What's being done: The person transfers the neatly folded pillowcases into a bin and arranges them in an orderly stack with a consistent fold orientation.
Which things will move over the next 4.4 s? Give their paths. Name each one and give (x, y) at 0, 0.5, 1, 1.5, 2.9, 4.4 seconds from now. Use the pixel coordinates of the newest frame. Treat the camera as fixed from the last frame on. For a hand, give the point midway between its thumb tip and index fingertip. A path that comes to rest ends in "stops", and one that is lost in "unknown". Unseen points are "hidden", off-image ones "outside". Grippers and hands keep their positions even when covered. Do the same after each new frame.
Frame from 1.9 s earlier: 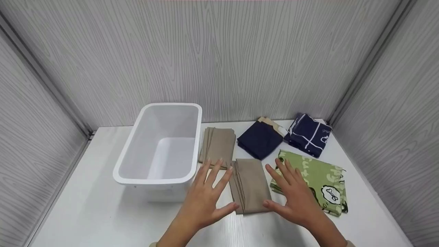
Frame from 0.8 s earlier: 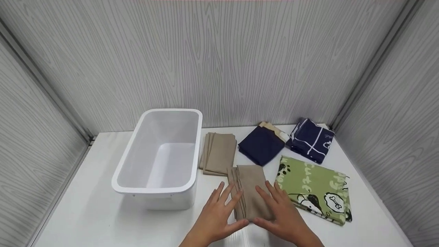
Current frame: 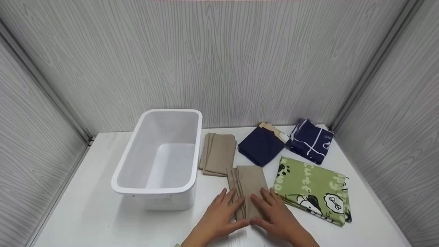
left hand: (244, 204) (242, 207) (242, 206) (237, 190) (221, 178) (226, 180)
right hand: (249, 203) (248, 207) (247, 208) (258, 190) (265, 184) (263, 183)

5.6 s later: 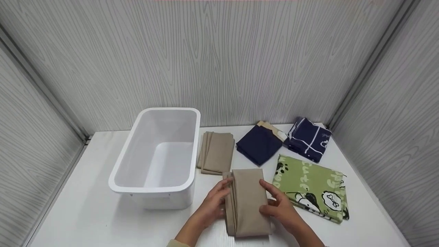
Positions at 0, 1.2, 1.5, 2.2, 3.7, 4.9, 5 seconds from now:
folded beige pillowcase: (247, 202) (245, 204) (245, 202) (245, 199) (244, 190) (241, 185) (241, 184)
left hand: (228, 179) (235, 189) (234, 187) (233, 184) (232, 176) (229, 170) (229, 170)
right hand: (258, 190) (256, 193) (256, 191) (256, 188) (256, 180) (253, 175) (253, 175)

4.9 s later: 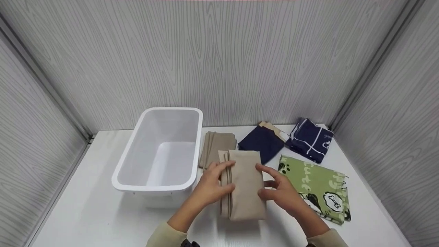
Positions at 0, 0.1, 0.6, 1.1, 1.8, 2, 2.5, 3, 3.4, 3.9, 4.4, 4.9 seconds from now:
folded beige pillowcase: (243, 185) (242, 184) (241, 181) (240, 178) (236, 172) (234, 170) (228, 167) (223, 163) (216, 161) (209, 158) (203, 156) (194, 153)
left hand: (231, 170) (231, 169) (229, 167) (229, 164) (224, 157) (222, 155) (215, 151) (209, 148) (202, 146) (195, 143) (189, 141) (179, 139)
right hand: (255, 175) (254, 175) (253, 172) (252, 169) (249, 161) (248, 159) (241, 155) (236, 151) (230, 149) (223, 146) (218, 143) (209, 140)

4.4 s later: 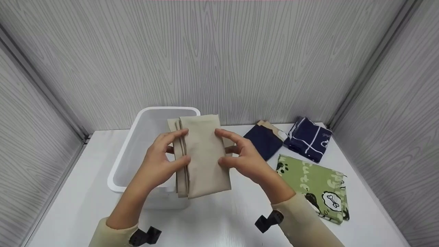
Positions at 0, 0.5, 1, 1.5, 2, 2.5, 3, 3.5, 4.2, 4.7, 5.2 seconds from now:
folded beige pillowcase: (200, 156) (191, 154) (182, 152) (175, 151) (171, 152) (170, 152) (169, 149) (166, 147) stops
left hand: (185, 142) (176, 139) (169, 137) (161, 136) (158, 136) (155, 135) (155, 132) (153, 131) stops
right hand: (215, 144) (206, 141) (197, 139) (190, 139) (186, 140) (183, 140) (183, 137) (181, 137) stops

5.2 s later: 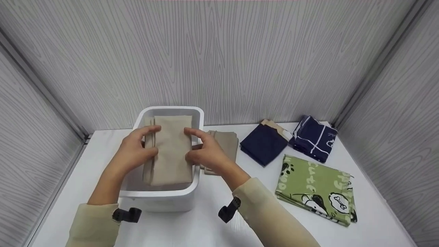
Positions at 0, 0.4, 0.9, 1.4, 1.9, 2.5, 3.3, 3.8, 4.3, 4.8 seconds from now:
folded beige pillowcase: (169, 151) (169, 152) (169, 152) (166, 152) (166, 153) (165, 152) (175, 170) stops
left hand: (155, 135) (156, 135) (155, 136) (154, 136) (153, 137) (153, 137) (150, 134) (152, 132) (180, 145) (223, 171)
right hand: (183, 140) (182, 141) (180, 142) (176, 141) (177, 142) (176, 141) (174, 140) (184, 135) (211, 141) (231, 156)

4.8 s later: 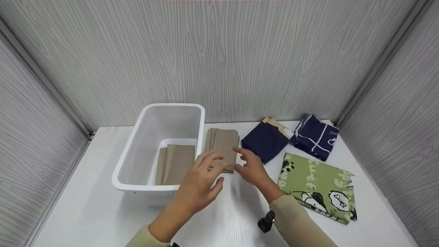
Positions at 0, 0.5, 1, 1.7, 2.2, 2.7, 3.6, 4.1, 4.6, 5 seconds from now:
folded beige pillowcase: (222, 148) (222, 148) (222, 148) (221, 148) (221, 148) (221, 152) (224, 166) (229, 177) stops
left hand: (223, 167) (230, 175) (223, 175) (223, 172) (223, 173) (224, 180) (232, 199) (239, 212) (230, 191) (219, 178)
right hand: (231, 153) (235, 159) (230, 168) (227, 169) (227, 172) (229, 176) (238, 191) (245, 199) (242, 187) (252, 173)

